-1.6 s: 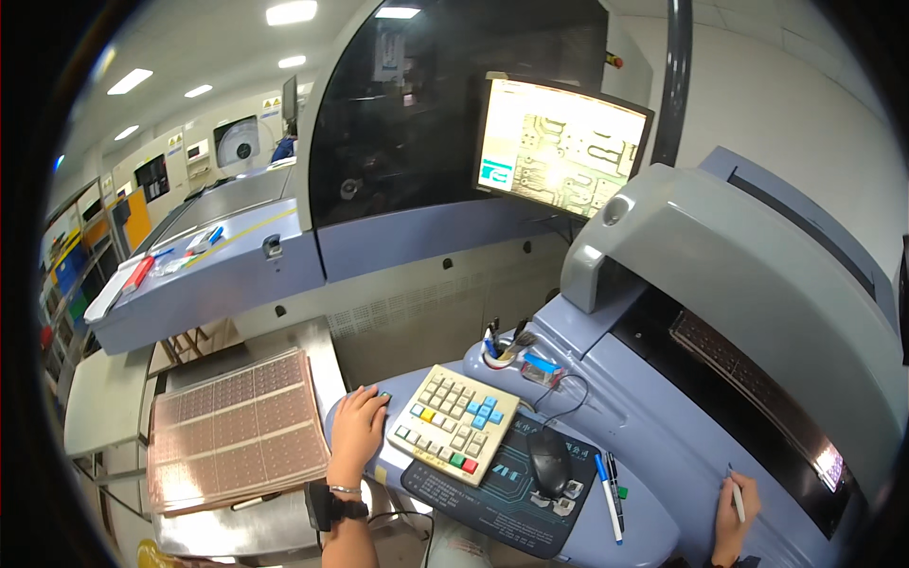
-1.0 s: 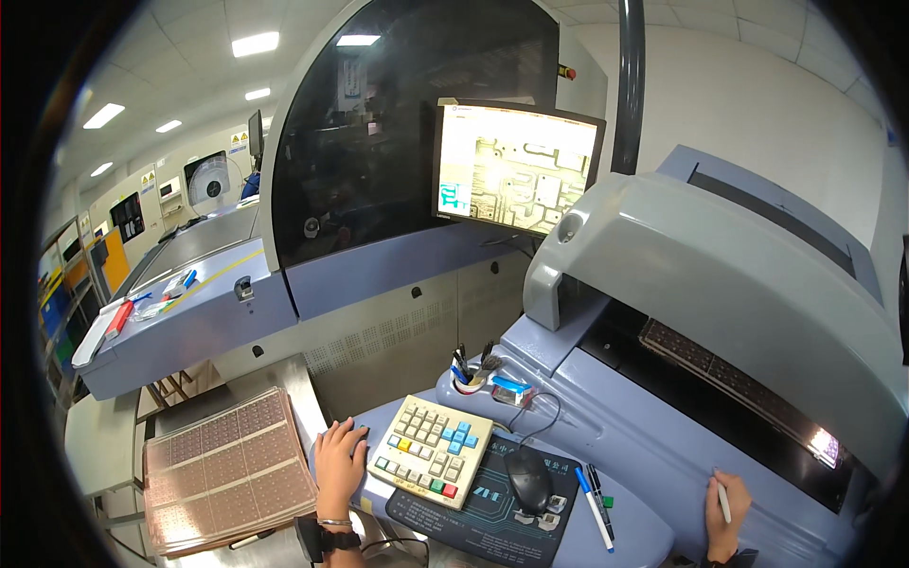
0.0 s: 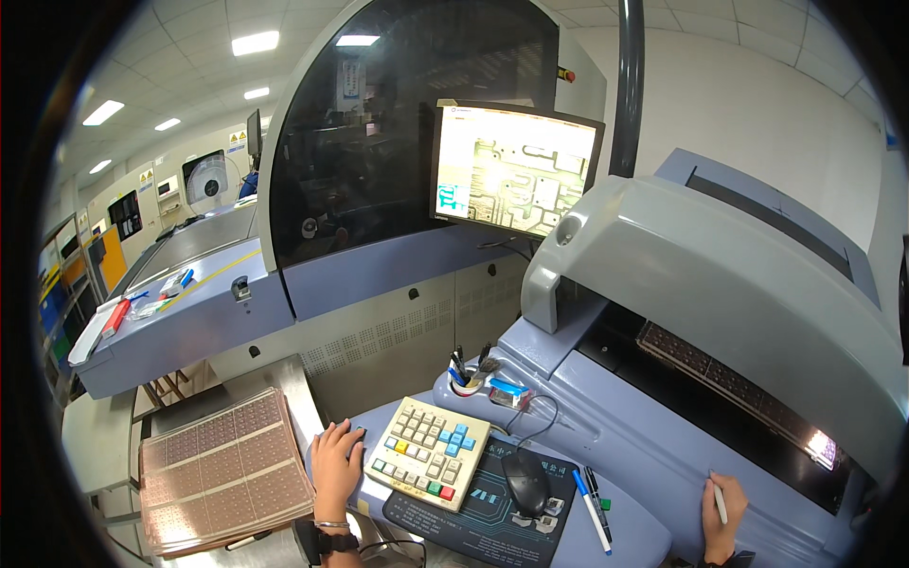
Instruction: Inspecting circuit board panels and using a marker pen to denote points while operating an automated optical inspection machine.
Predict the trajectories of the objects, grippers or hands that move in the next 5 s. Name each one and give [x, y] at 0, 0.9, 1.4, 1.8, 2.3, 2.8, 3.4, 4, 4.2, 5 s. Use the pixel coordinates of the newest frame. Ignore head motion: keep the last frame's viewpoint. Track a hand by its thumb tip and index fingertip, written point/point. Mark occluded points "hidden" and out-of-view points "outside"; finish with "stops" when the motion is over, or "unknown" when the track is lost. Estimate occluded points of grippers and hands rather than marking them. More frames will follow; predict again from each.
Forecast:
white pen-shaped craft knife: [719, 501] [718, 502] [718, 500] [727, 499] [670, 565] [757, 539] [835, 475] [827, 464] [832, 473] [835, 471]
right hand: [711, 485]/[714, 480] [710, 486]/[713, 482] [709, 485]/[713, 482] [717, 484]/[718, 480] [647, 566]/[646, 554] [741, 532]/[742, 532] [832, 463]/[832, 461] [822, 465]/[823, 468] [827, 467]/[828, 470] [828, 466]/[832, 460]

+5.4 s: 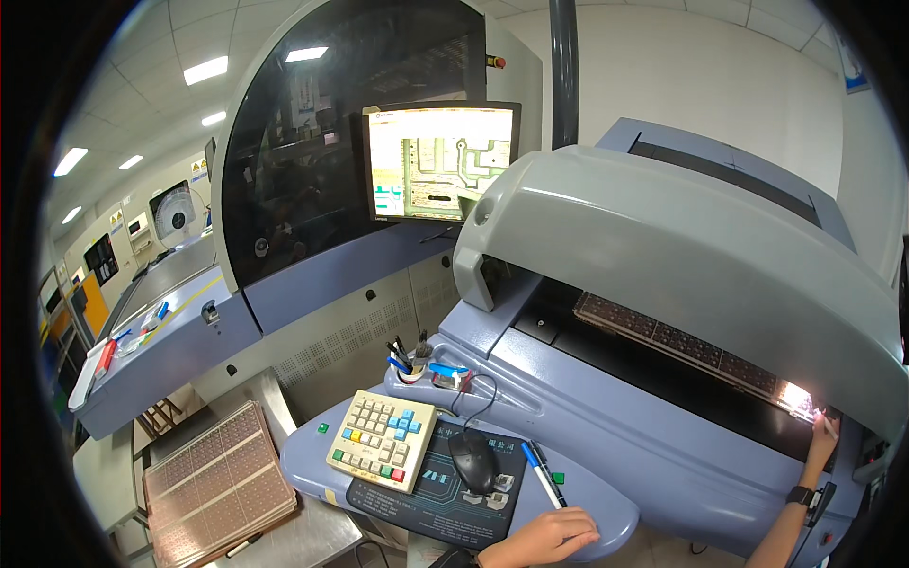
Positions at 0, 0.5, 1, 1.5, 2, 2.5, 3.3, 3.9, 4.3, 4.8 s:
left hand: [596, 537]/[595, 537] [680, 513]/[668, 510] [759, 457]/[769, 424] stops

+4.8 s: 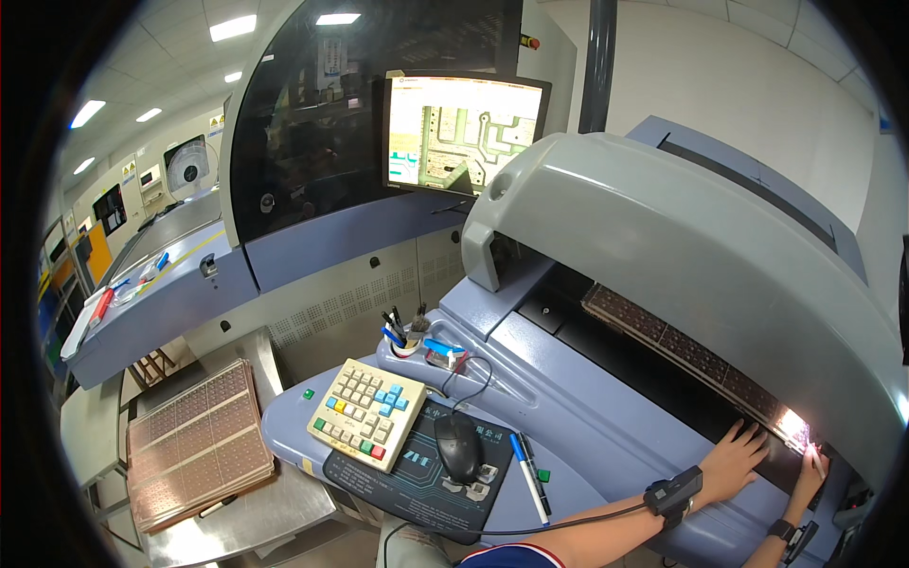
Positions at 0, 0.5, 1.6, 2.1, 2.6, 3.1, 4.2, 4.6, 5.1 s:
white pen-shaped craft knife: [817, 460] [817, 459] [815, 463] [814, 465] [813, 461] [815, 462] [817, 462] [817, 464] [758, 502]
right hand: [810, 452]/[814, 447] [809, 451]/[814, 448] [809, 450]/[810, 452] [807, 453]/[809, 456] [808, 452]/[807, 457] [811, 451]/[811, 453] [813, 450]/[812, 452] [812, 453]/[811, 455] [747, 483]/[748, 480]

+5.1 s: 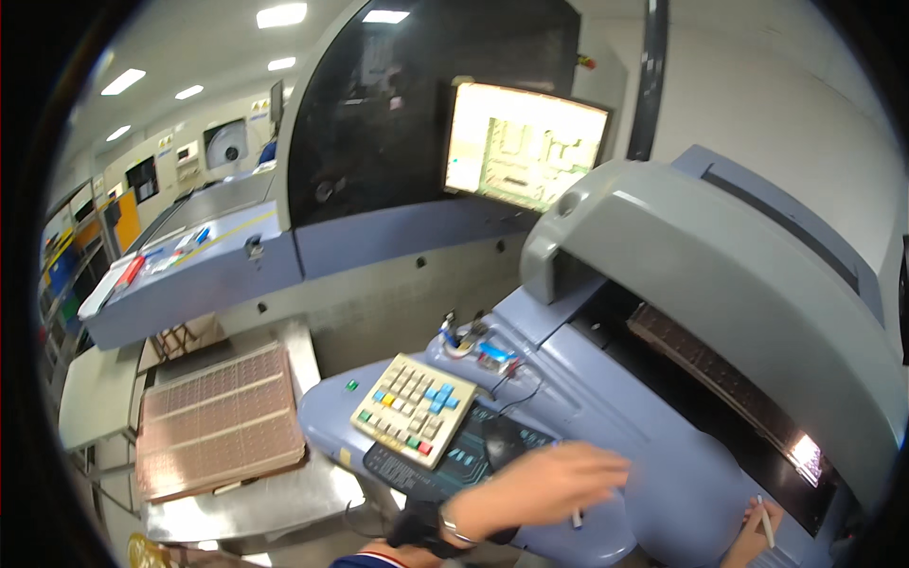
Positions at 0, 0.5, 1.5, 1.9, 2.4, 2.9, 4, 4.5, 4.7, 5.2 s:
white pen-shaped craft knife: [767, 524] [740, 519] [674, 502] [673, 502] [672, 506] [672, 506] [746, 419] [776, 381] [863, 356] [839, 454]
copper circuit board panel: [729, 388] [729, 388] [729, 388] [729, 388] [729, 388] [729, 388] [756, 348] [784, 332] [840, 236] [851, 347]
left hand: [598, 496]/[620, 476] [355, 398]/[354, 388] unknown
right hand: [760, 505]/[760, 502] [688, 478]/[683, 469] [674, 484]/[671, 477] [674, 485]/[670, 477] [674, 484]/[670, 478] [676, 487]/[670, 477] [733, 415]/[745, 394] [777, 372]/[776, 354] [863, 339]/[866, 327] [848, 416]/[847, 413]

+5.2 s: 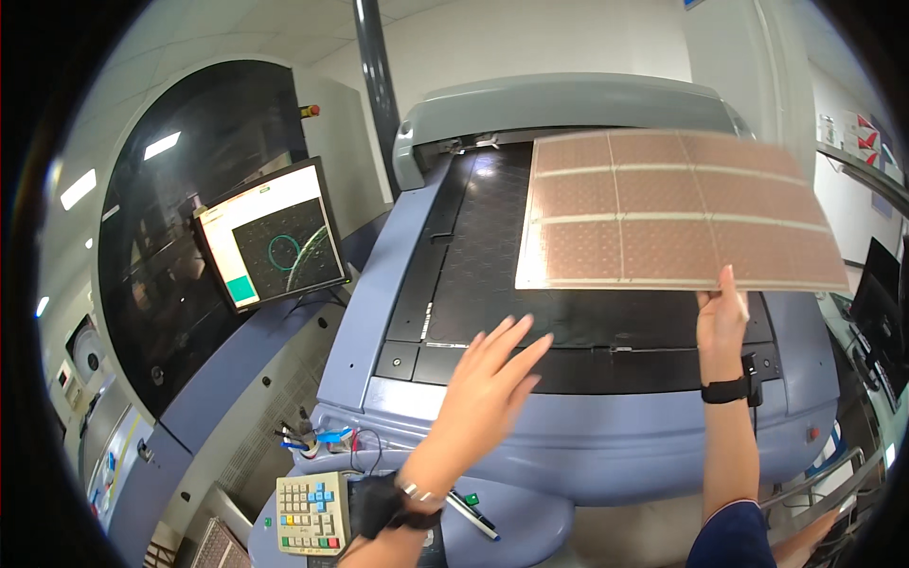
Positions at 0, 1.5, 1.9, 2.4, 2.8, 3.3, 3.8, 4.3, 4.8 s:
white pen-shaped craft knife: [741, 304] [565, 441] [527, 469] [523, 473] stops
copper circuit board panel: [672, 210] [420, 363] stops
left hand: [524, 382]/[541, 339] [257, 543]/[252, 532] [282, 537]/[276, 527] stops
right hand: [724, 266]/[721, 263] [560, 430]/[539, 417] [521, 462]/[497, 452] [518, 468]/[495, 460] stops

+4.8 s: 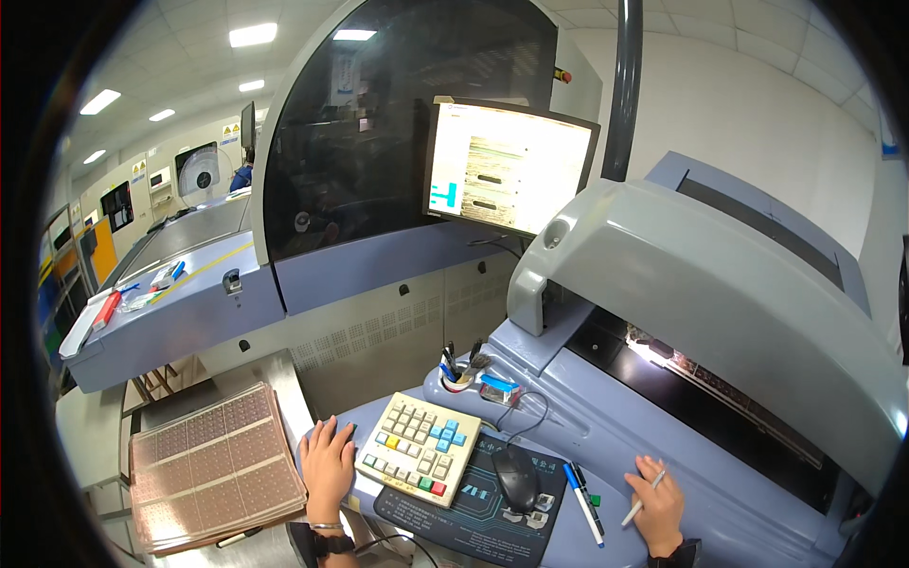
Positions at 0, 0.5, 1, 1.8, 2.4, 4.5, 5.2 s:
white pen-shaped craft knife: [643, 498] [643, 500] [649, 499] [698, 382] [683, 376] stops
right hand: [638, 489]/[632, 479] [638, 490]/[632, 480] [643, 486]/[635, 474] [689, 371]/[684, 367] [676, 364]/[680, 361] [669, 366]/[672, 361] [670, 363]/[672, 360]

